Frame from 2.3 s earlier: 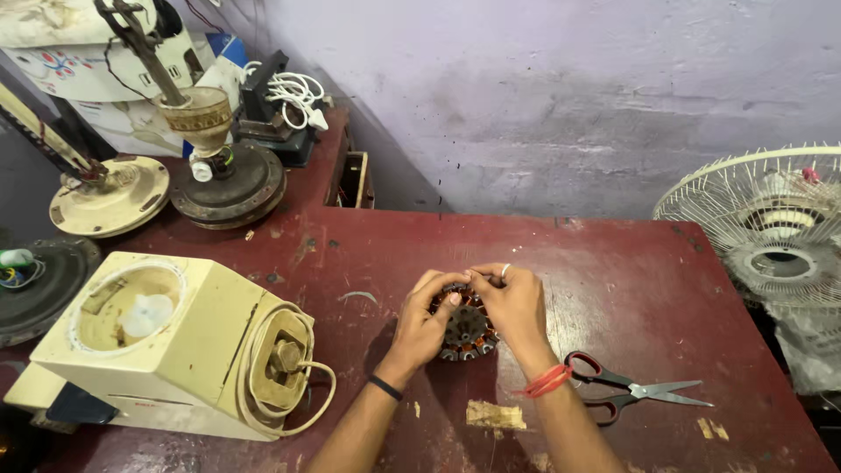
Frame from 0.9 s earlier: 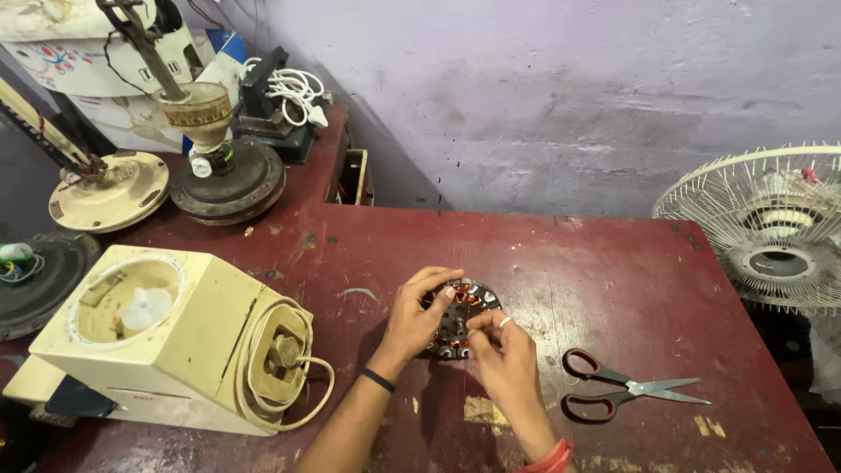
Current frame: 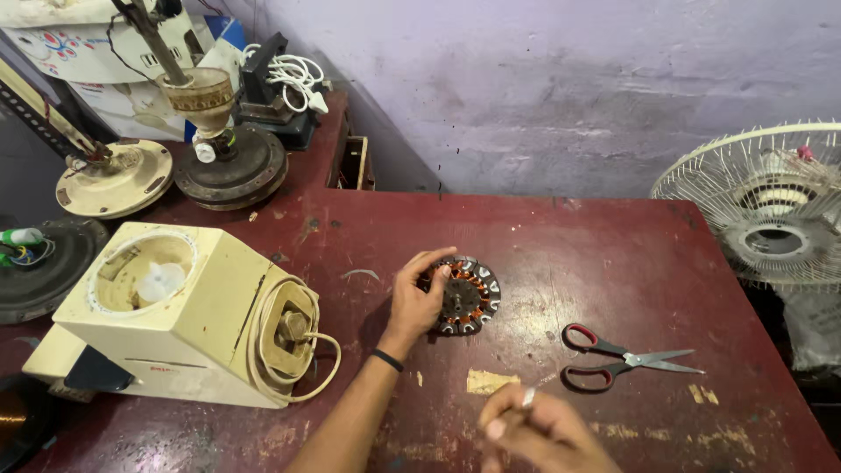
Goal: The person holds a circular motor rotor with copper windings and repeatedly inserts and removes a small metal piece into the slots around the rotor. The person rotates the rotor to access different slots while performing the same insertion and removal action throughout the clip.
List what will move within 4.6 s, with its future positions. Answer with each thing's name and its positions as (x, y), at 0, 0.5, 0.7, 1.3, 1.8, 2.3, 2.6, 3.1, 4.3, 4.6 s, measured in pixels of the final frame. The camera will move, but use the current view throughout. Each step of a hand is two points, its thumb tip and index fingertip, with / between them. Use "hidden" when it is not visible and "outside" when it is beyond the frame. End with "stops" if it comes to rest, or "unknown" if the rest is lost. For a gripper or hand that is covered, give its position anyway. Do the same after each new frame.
circular motor rotor with copper windings: (460, 296) (451, 293) (452, 297) (450, 294) (457, 296) (464, 300) (474, 305) (481, 306) (467, 303) (466, 304)
left hand: (448, 267)/(453, 250) (423, 274)/(436, 248) (420, 279)/(437, 246) (457, 270)/(457, 247) (460, 281)/(463, 246) (464, 284)/(461, 233) (474, 288)/(475, 247) (488, 285)/(492, 261) (480, 283)/(486, 264) (474, 284)/(480, 264)
right hand: (490, 435)/(489, 438) (610, 424)/(606, 403) (617, 352)/(620, 329) (457, 293)/(455, 294) (494, 268)/(497, 270) (494, 264)/(495, 263) (497, 264)/(498, 266) (497, 265)/(497, 267) (487, 282)/(489, 275) (482, 287)/(483, 283)

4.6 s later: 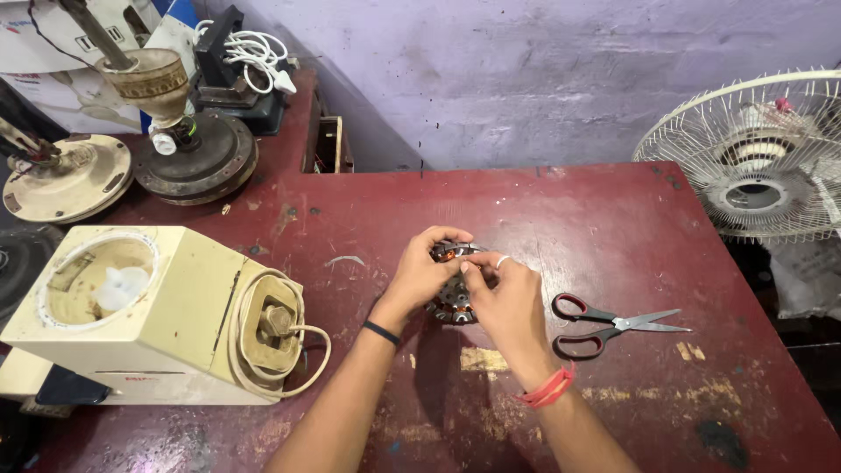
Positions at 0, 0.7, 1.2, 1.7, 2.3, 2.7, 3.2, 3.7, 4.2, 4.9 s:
left hand: (461, 261)/(466, 241) (442, 252)/(459, 244) (436, 250)/(456, 243) (438, 252)/(456, 248) (465, 258)/(459, 248) (463, 263)/(457, 254) (464, 268)/(448, 237) (456, 282)/(451, 290) (455, 263)/(463, 275) (452, 269)/(458, 270)
right hand: (469, 264)/(469, 260) (456, 268)/(459, 261) (458, 271)/(457, 263) (469, 278)/(466, 270) (467, 298)/(463, 292) (460, 331)/(453, 318) (474, 260)/(482, 227) (470, 261)/(474, 228) (471, 259)/(467, 240) (468, 258)/(465, 246)

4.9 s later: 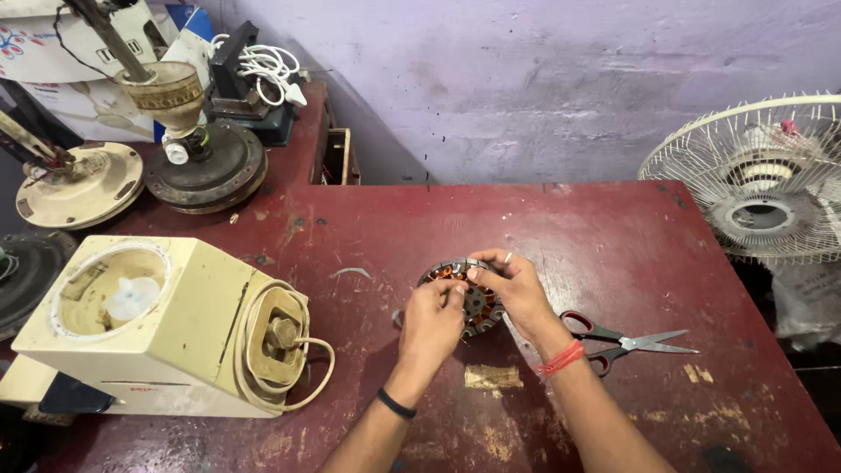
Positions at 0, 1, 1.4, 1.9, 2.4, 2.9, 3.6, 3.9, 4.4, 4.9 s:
left hand: (457, 285)/(464, 286) (475, 355)/(466, 362) (476, 310)/(473, 313) (483, 286)/(475, 293) (451, 298)/(455, 292) (476, 359)/(471, 357) (458, 287)/(474, 315) (456, 260)/(471, 292) (463, 264)/(472, 302) (468, 270)/(475, 309)
right hand: (474, 274)/(471, 261) (472, 272)/(469, 264) (470, 272)/(468, 262) (473, 274)/(467, 265) (470, 274)/(465, 265) (478, 280)/(468, 262) (472, 292)/(466, 281) (480, 282)/(472, 275) (485, 265)/(494, 246) (477, 275)/(470, 255)

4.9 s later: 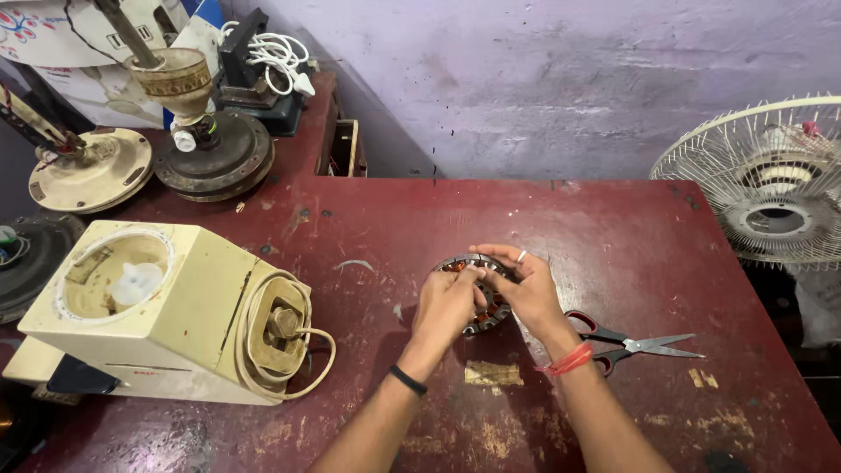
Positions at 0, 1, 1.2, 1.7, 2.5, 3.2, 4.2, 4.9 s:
left hand: (473, 266)/(480, 304) (469, 292)/(472, 330) (468, 305)/(466, 344) (475, 313)/(481, 348) (452, 318)/(464, 311) (459, 332)/(468, 328) (452, 329)/(466, 326) (476, 289)/(465, 295)

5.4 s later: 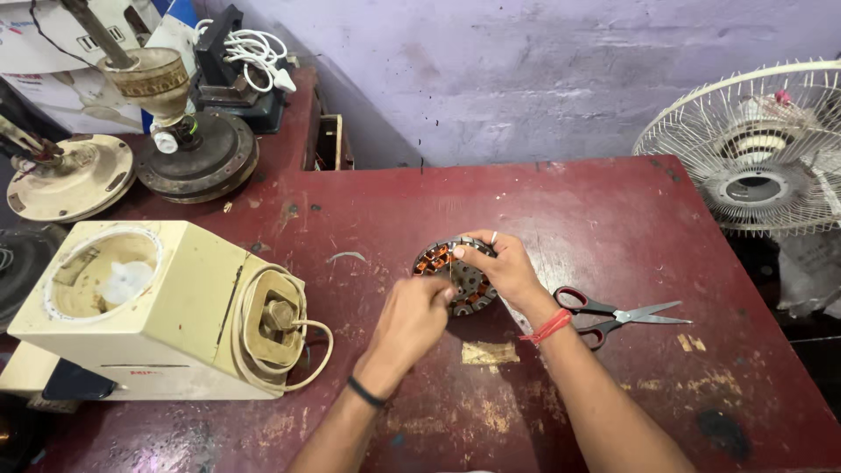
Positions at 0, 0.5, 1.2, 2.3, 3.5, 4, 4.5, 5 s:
left hand: (445, 291)/(452, 292) (449, 377)/(445, 375) (451, 276)/(465, 277) (455, 389)/(467, 392) (455, 254)/(459, 277) (453, 247)/(456, 278) (459, 261)/(460, 289) (458, 284)/(454, 314)
right hand: (457, 252)/(454, 244) (458, 251)/(455, 243) (457, 251)/(455, 244) (453, 253)/(454, 234) (468, 256)/(473, 232) (469, 252)/(465, 234) (474, 252)/(463, 238) (476, 251)/(464, 240)

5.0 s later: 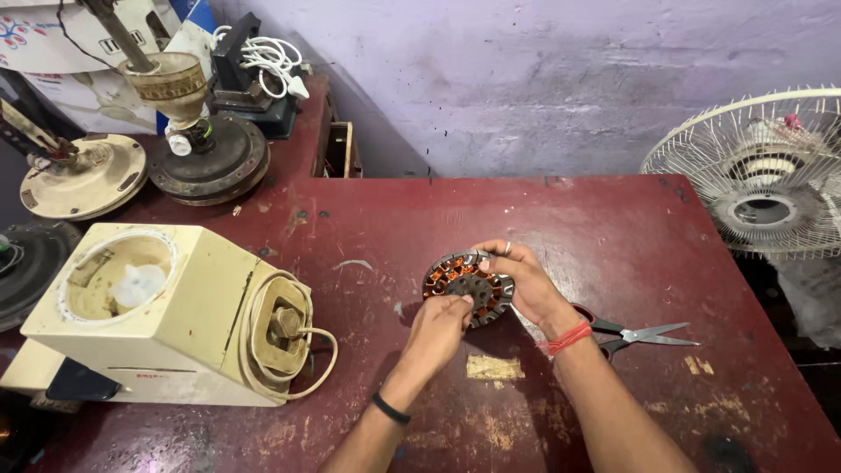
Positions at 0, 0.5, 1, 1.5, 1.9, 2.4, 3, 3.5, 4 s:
left hand: (468, 297)/(463, 327) (462, 295)/(469, 309) (461, 281)/(469, 303) (465, 291)/(471, 314) (467, 295)/(472, 313) (469, 328)/(468, 346) (476, 293)/(475, 310) (460, 310)/(467, 309) (449, 357)/(461, 357)
right hand: (486, 265)/(474, 253) (474, 269)/(470, 253) stops

